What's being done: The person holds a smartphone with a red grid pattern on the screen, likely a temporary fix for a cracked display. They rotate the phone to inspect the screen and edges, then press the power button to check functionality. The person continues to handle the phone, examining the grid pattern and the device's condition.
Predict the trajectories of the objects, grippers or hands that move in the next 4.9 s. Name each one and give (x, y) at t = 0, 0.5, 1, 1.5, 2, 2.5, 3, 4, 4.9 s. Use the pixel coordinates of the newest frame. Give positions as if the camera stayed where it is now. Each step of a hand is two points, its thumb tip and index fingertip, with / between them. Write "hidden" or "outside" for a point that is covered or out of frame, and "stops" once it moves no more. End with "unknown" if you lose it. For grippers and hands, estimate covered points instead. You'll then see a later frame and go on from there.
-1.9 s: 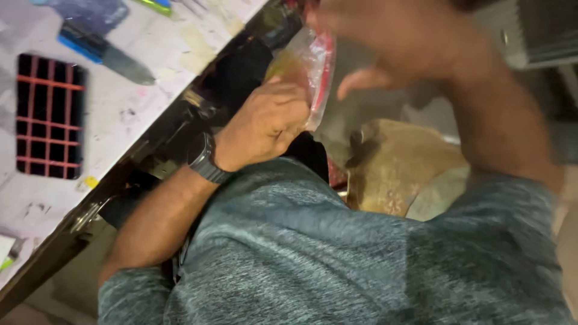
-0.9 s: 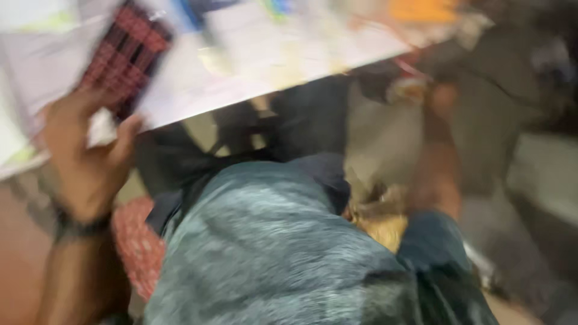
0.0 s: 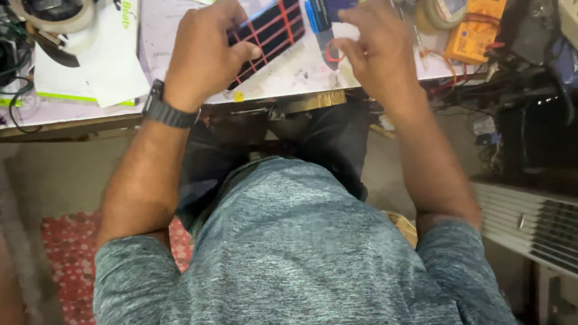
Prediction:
smartphone wrapped in red rubber bands: (260, 36) (284, 25) (261, 52) (243, 64) (249, 52) (255, 49) (256, 59) (252, 94) (242, 108)
red rubber band: (335, 51) (351, 47) stops
left hand: (257, 53)/(242, 28) (234, 40)/outside (206, 61)/(248, 42) (192, 67)/(233, 55) (176, 58)/(247, 39) (172, 48)/(256, 28) (208, 53)/(247, 40) (232, 99)/(254, 62) (236, 96)/(247, 81)
right hand: (338, 40)/(344, 15) (311, 74)/(306, 46) (271, 107)/(293, 90) (263, 110)/(283, 95) (271, 110)/(280, 93) (273, 116)/(276, 90) (278, 111)/(284, 90) (298, 146)/(296, 121) (287, 139)/(293, 108)

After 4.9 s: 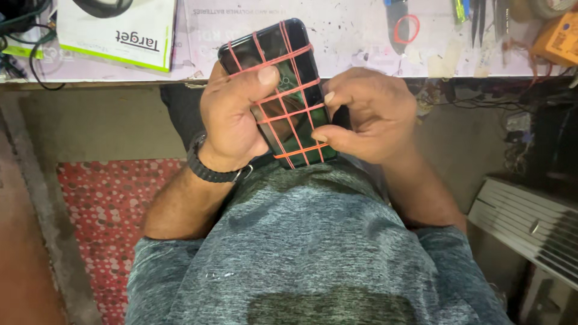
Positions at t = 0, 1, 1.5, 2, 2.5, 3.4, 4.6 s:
smartphone wrapped in red rubber bands: (278, 94) (290, 87) (284, 83) (289, 78) (292, 74) (291, 72) (285, 54)
left hand: (267, 73)/(284, 56) (277, 52)/(291, 57) (275, 49)/(289, 43) (276, 41)/(289, 33) (281, 42)/(297, 32) (279, 42)/(296, 36) (265, 22)/outside
right hand: (317, 132)/(332, 99) (320, 119)/(338, 96) (310, 118)/(324, 97) (313, 117)/(328, 97) (317, 113)/(328, 98) (314, 113)/(318, 100) (329, 109)/(330, 83)

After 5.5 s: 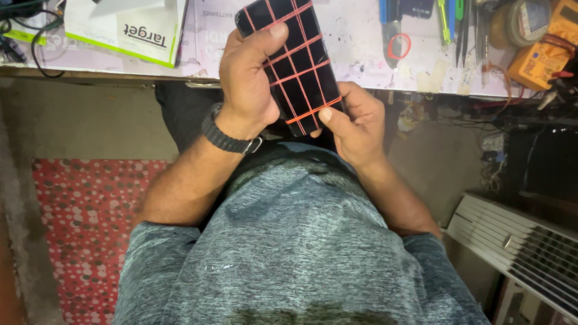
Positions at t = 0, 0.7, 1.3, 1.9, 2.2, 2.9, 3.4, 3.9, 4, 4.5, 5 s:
smartphone wrapped in red rubber bands: (291, 61) (285, 76) (290, 80) (294, 78) (301, 71) (328, 43) (333, 39) (326, 29) (325, 30) (333, 27) (334, 39)
red rubber band: (399, 46) (399, 46) (399, 46) (399, 46) (399, 46) (399, 46) (398, 59) (351, 42) (346, 41) (327, 50) (368, 89)
left hand: (276, 29)/(294, 20) (261, 49)/(292, 37) (257, 56)/(295, 46) (255, 48)/(303, 25) (266, 48)/(301, 25) (323, 42)/(326, 35) (326, 37)/(322, 27) (313, 22)/(317, 28) (322, 39)/(317, 29) (321, 43)/(315, 37) (323, 46)/(322, 35)
right hand: (324, 109)/(320, 96) (307, 129)/(314, 105) (318, 120)/(326, 102) (318, 118)/(324, 99) (327, 109)/(337, 90) (357, 62)/(364, 43) (415, 50)/(415, 52) (368, 33)/(385, 18) (359, 32)/(377, 20) (335, 57)/(332, 64) (368, 84)/(367, 64)

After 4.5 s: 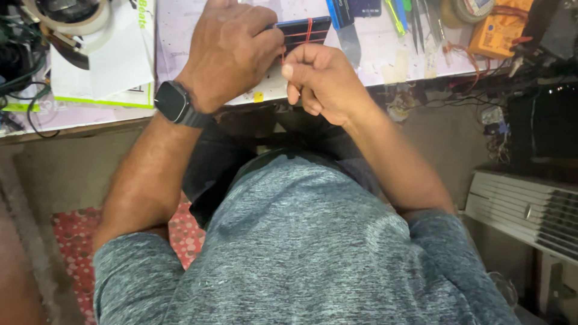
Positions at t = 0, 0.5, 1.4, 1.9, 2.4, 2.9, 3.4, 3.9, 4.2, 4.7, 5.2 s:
smartphone wrapped in red rubber bands: (280, 36) (282, 48) (296, 47) (303, 51) (302, 32) (305, 30) (322, 128) (296, 152) (282, 92) (277, 86) (269, 74)
red rubber band: (284, 58) (333, 85) (311, 43) (305, 64) (321, 95) (329, 108) (341, 98) (304, 119) (306, 108) (315, 99) (320, 106)
left hand: (273, 53)/(266, 50) (274, 56)/(269, 47) (287, 55)/(273, 48) (292, 58)/(303, 40) (286, 32)/(288, 4) (294, 52)/(280, 12) (316, 144)/(321, 87) (299, 147)/(295, 129) (279, 91)/(269, 79) (270, 72)/(257, 52) (259, 60)/(245, 37)
right hand: (290, 63)/(290, 69) (329, 81)/(325, 62) (313, 70)/(319, 21) (299, 71)/(304, 63) (327, 153)/(351, 150) (437, 135)/(388, 94) (356, 148)/(332, 82) (349, 163)/(311, 124) (327, 151)/(320, 127) (326, 127)/(337, 126) (338, 152)/(350, 143)

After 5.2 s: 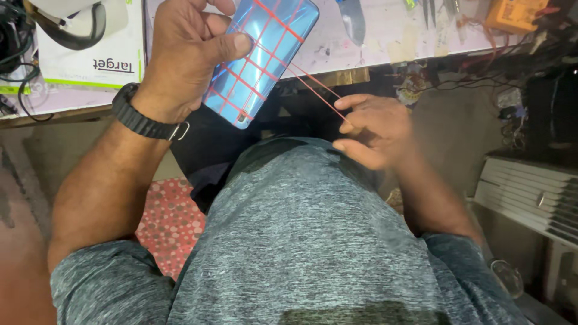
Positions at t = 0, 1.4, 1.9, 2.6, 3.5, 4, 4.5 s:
smartphone wrapped in red rubber bands: (261, 56) (299, 68) (303, 136) (287, 115) (303, 66) (300, 94) (254, 68)
red rubber band: (318, 90) (321, 102) (317, 122) (305, 89) (303, 70) hidden hidden
left hand: (248, 40)/(232, 14) (284, 96)/(282, 66) (301, 139)/(299, 94) (289, 116)/(283, 102) (287, 64)/(268, 39) (286, 59)/(303, 44) (228, 59)/(242, 21)
right hand: (338, 140)/(351, 131) (411, 107)/(347, 71) (334, 148)/(313, 99) (333, 130)/(326, 100) (335, 96)/(352, 61) (345, 63)/(339, 38) (282, 111)/(304, 88)

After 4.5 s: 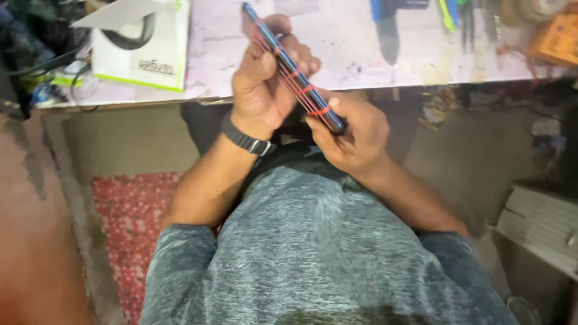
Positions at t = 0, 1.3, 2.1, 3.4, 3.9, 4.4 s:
smartphone wrapped in red rubber bands: (293, 70) (276, 91) (294, 93) (298, 90) (298, 86) (298, 85)
left hand: (270, 59)/(288, 23) (276, 88)/(275, 44) (294, 86)/(291, 53) (296, 82)/(295, 54) (300, 75)/(296, 53) (297, 71)/(299, 56)
right hand: (312, 115)/(340, 96) (306, 129)/(316, 91) (326, 95)/(329, 99) (333, 98)/(333, 91) (317, 101)/(323, 85) (323, 97)/(322, 83)

